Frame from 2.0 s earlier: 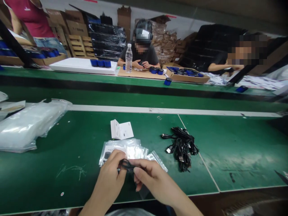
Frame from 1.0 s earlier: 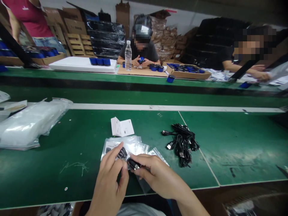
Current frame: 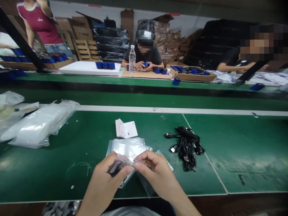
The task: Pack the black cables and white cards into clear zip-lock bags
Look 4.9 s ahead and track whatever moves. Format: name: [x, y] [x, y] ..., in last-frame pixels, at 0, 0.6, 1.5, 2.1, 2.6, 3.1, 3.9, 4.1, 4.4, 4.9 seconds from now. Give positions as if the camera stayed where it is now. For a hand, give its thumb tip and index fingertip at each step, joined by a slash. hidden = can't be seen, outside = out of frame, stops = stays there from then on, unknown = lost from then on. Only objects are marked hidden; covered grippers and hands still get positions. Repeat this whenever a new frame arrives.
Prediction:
clear zip-lock bag: [125, 170] [129, 170] [131, 174] [131, 181] hidden hidden hidden hidden hidden hidden
coiled black cable: [121, 168] [126, 168] [129, 172] [128, 182] hidden hidden hidden hidden hidden hidden
white printed card: [124, 177] [129, 176] [133, 180] [135, 187] hidden hidden hidden hidden hidden hidden
clear zip-lock bag: [158, 165] [158, 165] [158, 165] [158, 165] [152, 171] [130, 184] [127, 157] [129, 168] [128, 169] [130, 166]
left hand: [130, 164]/[127, 163] [121, 157]/[120, 164] [123, 160]/[127, 165] [127, 166]/[129, 174] unknown
right hand: [135, 162]/[136, 162] [138, 159]/[138, 164] [137, 160]/[136, 168] [131, 168]/[126, 174] [158, 164]/[155, 159] [134, 175]/[139, 178] [132, 160]/[138, 164] [126, 162]/[131, 166] [125, 165]/[127, 171] [132, 168]/[127, 173]

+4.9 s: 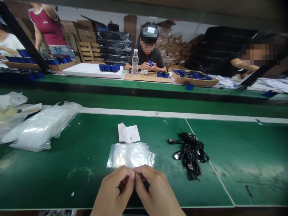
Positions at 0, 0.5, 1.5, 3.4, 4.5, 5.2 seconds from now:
clear zip-lock bag: [134, 174] [126, 168] [120, 158] [126, 170] [123, 159] [127, 168]
white printed card: [132, 134] [130, 133] [127, 170] [117, 168] [117, 156] [119, 164]
coiled black cable: hidden hidden hidden hidden [146, 168] [132, 169]
left hand: [133, 173]/[132, 186] [128, 172]/[126, 187] [116, 158]/[117, 167] unknown
right hand: [136, 176]/[131, 181] [130, 136]/[130, 135] [131, 177]/[131, 187] [136, 172]/[133, 171] [151, 170]/[146, 167] [144, 169]/[140, 168]

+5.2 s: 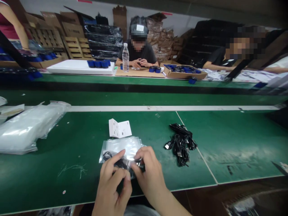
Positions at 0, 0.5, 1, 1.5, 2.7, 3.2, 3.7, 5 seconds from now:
clear zip-lock bag: [115, 161] [120, 176] [125, 178] [129, 173] [125, 183] hidden hidden hidden
white printed card: [111, 159] [119, 179] [125, 181] [130, 179] [126, 190] hidden hidden hidden
coiled black cable: [122, 162] [119, 173] [121, 180] [128, 177] [122, 189] hidden hidden hidden
clear zip-lock bag: hidden hidden hidden hidden [121, 151] [121, 151] [111, 163] [117, 168]
left hand: [126, 175]/[130, 182] [128, 171]/[126, 170] [119, 160]/[120, 163] [123, 159]/[126, 164] [125, 167]/[126, 176] unknown
right hand: [134, 160]/[131, 160] [132, 165]/[128, 157] [136, 161]/[138, 169] [134, 159]/[133, 166] [130, 166]/[127, 175] [122, 164]/[118, 155] [117, 177]/[109, 176] [117, 162]/[118, 169]

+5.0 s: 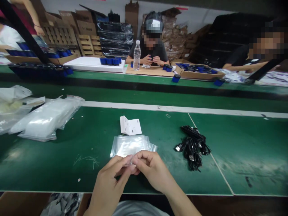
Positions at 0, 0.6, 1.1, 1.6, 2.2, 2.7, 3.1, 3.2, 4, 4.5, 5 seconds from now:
clear zip-lock bag: [131, 164] [132, 158] [131, 155] [121, 155] [114, 147] [104, 146] [111, 146] [111, 145] [123, 157] [126, 150] [127, 149]
white printed card: [133, 126] [133, 126] [133, 126] [131, 127] [144, 155] [125, 172] [131, 162] [130, 161] [119, 157] [122, 150] [123, 150]
pile of black cables: [193, 146] [193, 146] [193, 146] [193, 146] [193, 146] [193, 146] [193, 146] [193, 146] [193, 146] [189, 145] [175, 138]
left hand: [131, 166]/[135, 158] [132, 158]/[131, 169] [131, 158]/[129, 170] [130, 159]/[130, 170] [121, 148]/[123, 156] [110, 146]/[112, 155] [118, 155]/[120, 161] [120, 156]/[122, 164] [134, 172]/[135, 171] [136, 161]/[135, 160] [136, 160]/[135, 162]
right hand: [131, 158]/[131, 165] [134, 167]/[129, 159] [139, 156]/[137, 164] [121, 118]/[127, 119] [146, 145]/[147, 154] [120, 185]/[126, 168] [140, 170]/[133, 166] [140, 169]/[133, 167] [131, 163]/[128, 164] [188, 135]/[191, 128] [178, 147]/[177, 147]

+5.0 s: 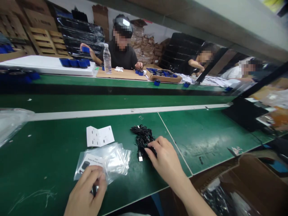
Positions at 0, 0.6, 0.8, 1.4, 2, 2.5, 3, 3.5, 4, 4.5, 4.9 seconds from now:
clear zip-lock bag: [91, 167] [87, 171] [85, 171] [90, 176] [90, 195] [99, 209] [101, 207] [100, 204] outside [99, 198] [97, 196]
white printed card: [90, 167] [86, 169] [84, 170] [87, 175] [85, 199] outside [99, 215] [101, 212] outside [99, 204] [97, 202]
coiled black cable: [152, 150] [106, 179] [107, 178] [102, 177] [98, 187] [95, 198] [92, 205] [96, 195] [100, 203] [100, 184] [97, 188]
pile of black cables: [145, 139] [145, 145] stops
left hand: [105, 175]/[105, 177] [99, 174]/[104, 173] [98, 177]/[103, 175] [99, 191]/[104, 194] [103, 198]/[111, 198] [97, 209]/[100, 187] [103, 209]/[104, 201] [103, 183]/[103, 192] [103, 183]/[98, 207] [93, 198]/[95, 179] [95, 200]/[88, 170]
right hand: [148, 147]/[147, 147] [110, 187]/[99, 186] [113, 182]/[101, 176] [110, 187]/[104, 185] [102, 186]/[104, 190] [108, 177]/[113, 178] [100, 197]/[111, 190] [109, 188]/[106, 194] [112, 191]/[105, 199] [116, 168]/[117, 173] [114, 174]/[114, 178]

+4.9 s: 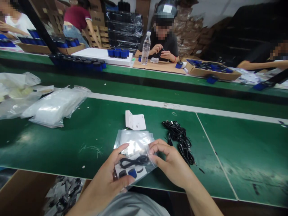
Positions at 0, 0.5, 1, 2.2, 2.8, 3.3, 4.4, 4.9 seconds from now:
clear zip-lock bag: [134, 167] [134, 167] [130, 186] [136, 161] [136, 164] [138, 165] [138, 170] [64, 194]
white printed card: [131, 172] [133, 172] [126, 195] [136, 165] [136, 172] [138, 178] [138, 174] hidden
coiled black cable: [135, 161] [128, 164] [130, 178] [133, 161] [135, 161] [138, 169] [137, 170] hidden
left hand: [134, 170]/[126, 145] [135, 165]/[132, 157] [134, 157]/[138, 163] [125, 151]/[128, 154] [131, 151]/[134, 157] [133, 158]/[136, 159] [134, 163]/[135, 168] [92, 185]/[90, 196]
right hand: [149, 156]/[150, 160] [146, 158]/[140, 162] [140, 166]/[141, 175] [148, 153]/[147, 160] [140, 155]/[139, 154] [143, 156]/[139, 164] [142, 161]/[140, 169] [131, 162]/[130, 144]

